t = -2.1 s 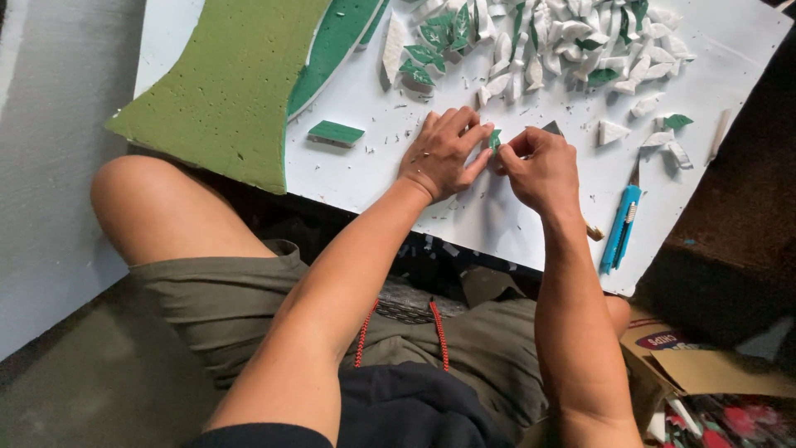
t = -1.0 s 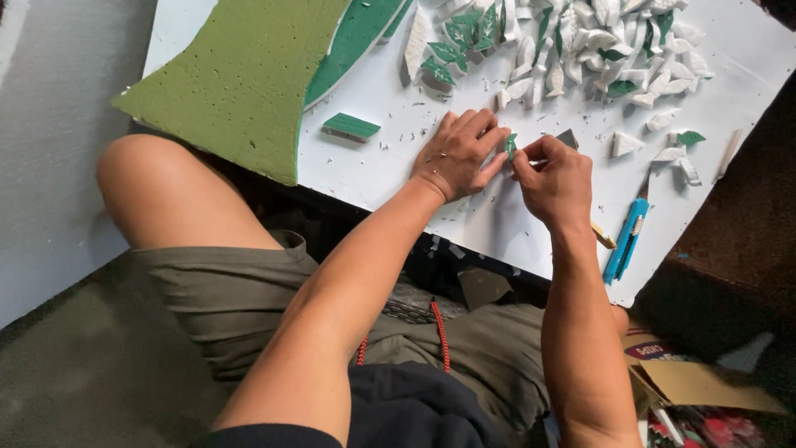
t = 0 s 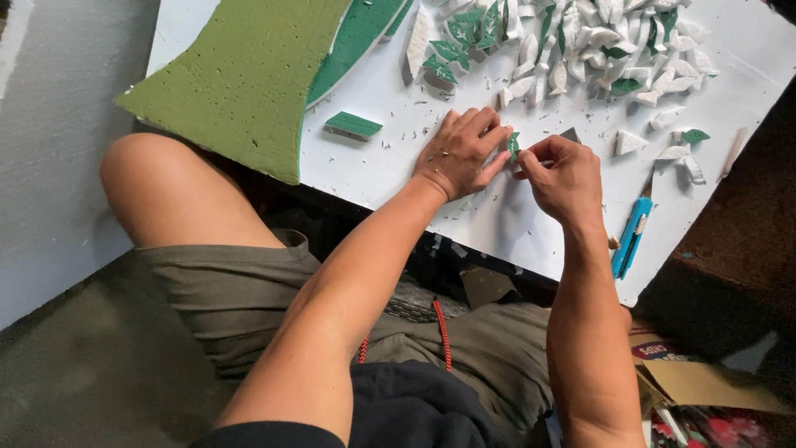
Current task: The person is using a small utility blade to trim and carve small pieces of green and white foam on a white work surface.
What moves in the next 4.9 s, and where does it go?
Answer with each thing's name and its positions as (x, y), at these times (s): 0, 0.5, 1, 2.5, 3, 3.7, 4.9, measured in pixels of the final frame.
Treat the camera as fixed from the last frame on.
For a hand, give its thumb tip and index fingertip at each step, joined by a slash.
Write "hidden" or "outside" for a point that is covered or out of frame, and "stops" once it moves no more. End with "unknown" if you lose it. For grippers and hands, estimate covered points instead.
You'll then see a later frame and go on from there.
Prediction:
thin wooden-handled carving tool: (582, 210) (583, 211) hidden hidden (590, 208) hidden (545, 231)
left hand: (507, 151)/(502, 137) (508, 151)/(499, 139) (506, 151)/(499, 140) (507, 154)/(504, 140) (506, 153)/(502, 139) (506, 153)/(502, 140) (503, 166)/(518, 145)
right hand: (524, 156)/(523, 163) (523, 159)/(523, 167) (527, 159)/(524, 165) (525, 160)/(523, 168) (519, 161)/(522, 168) (531, 163)/(532, 169) (550, 180)/(549, 186)

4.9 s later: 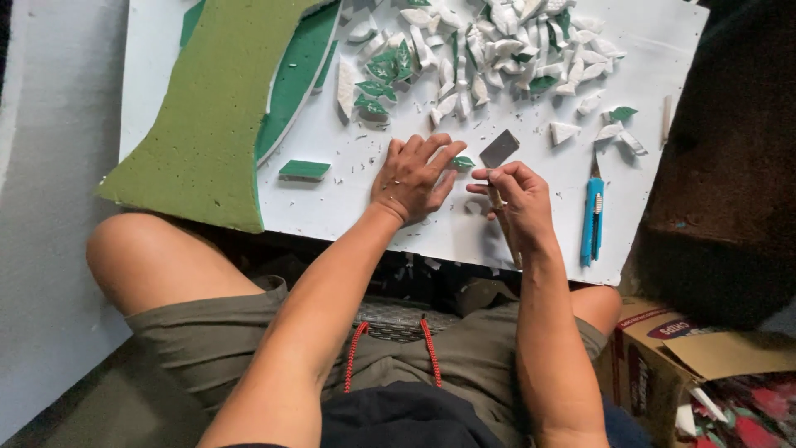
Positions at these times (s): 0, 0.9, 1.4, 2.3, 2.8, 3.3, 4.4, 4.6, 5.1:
left hand: (452, 171)/(458, 149) (459, 172)/(441, 167) (458, 171)/(440, 166) (457, 170)/(439, 160) stops
right hand: (495, 174)/(495, 180) (472, 154)/(472, 161) (481, 157)/(478, 163) (473, 154)/(471, 160) stops

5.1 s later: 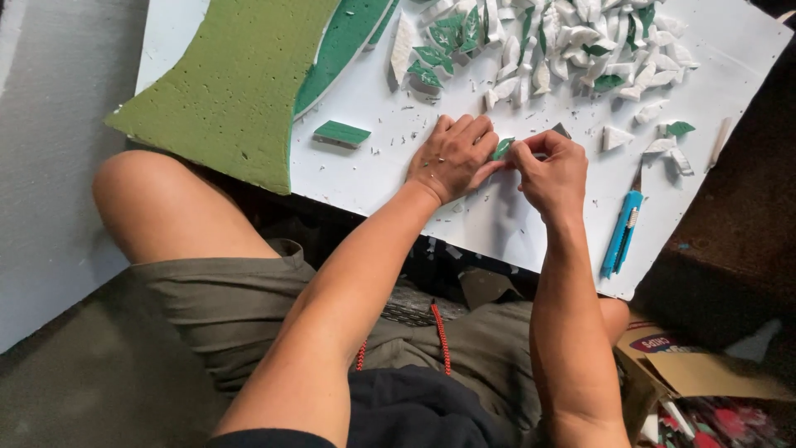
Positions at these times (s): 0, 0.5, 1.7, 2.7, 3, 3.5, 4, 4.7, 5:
thin wooden-handled carving tool: hidden hidden hidden hidden hidden hidden (519, 166) (518, 202) (525, 173)
left hand: (498, 161)/(484, 148) (498, 161)/(482, 148) (494, 160)/(483, 147) (496, 160)/(483, 147) (495, 159)/(482, 146) (499, 161)/(481, 148) (509, 178)/(482, 156) (497, 159)/(499, 143) (501, 162)/(488, 151)
right hand: (521, 149)/(515, 152) (520, 149)/(515, 154) (513, 148)/(513, 154) (512, 150)/(511, 155) (511, 151)/(510, 156) (521, 149)/(520, 154) (526, 154)/(523, 159) (518, 172)/(517, 178) (529, 152)/(526, 157)

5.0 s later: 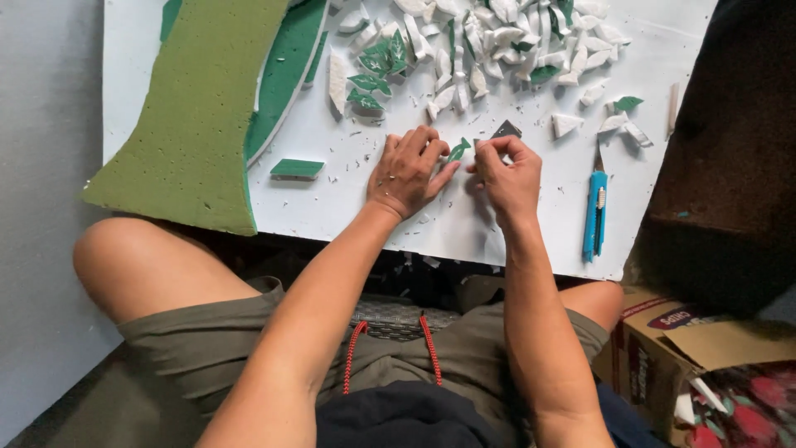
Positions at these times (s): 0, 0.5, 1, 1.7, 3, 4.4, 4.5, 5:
left hand: (457, 161)/(442, 154) (451, 157)/(437, 157) (453, 159)/(436, 158) (450, 154)/(435, 160) stops
right hand: (481, 148)/(480, 152) (472, 152)/(472, 158) (467, 155)/(467, 162) stops

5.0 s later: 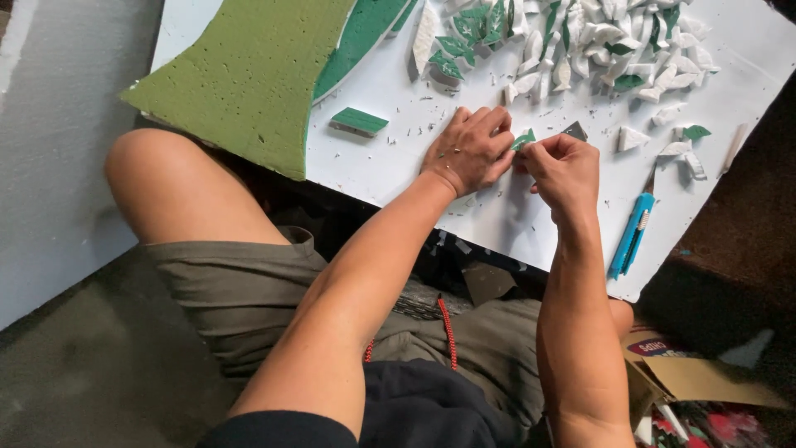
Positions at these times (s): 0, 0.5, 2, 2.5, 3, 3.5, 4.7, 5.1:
left hand: (514, 144)/(497, 146) (512, 144)/(498, 145) (511, 150)/(496, 150) (516, 152)/(515, 145) (520, 151)/(512, 146) (514, 151)/(519, 136) (519, 144)/(513, 140) (511, 158)/(516, 134)
right hand: (530, 151)/(527, 157) (529, 151)/(525, 159) (554, 155)/(549, 162) (550, 156)/(548, 164) (539, 162)/(536, 169) stops

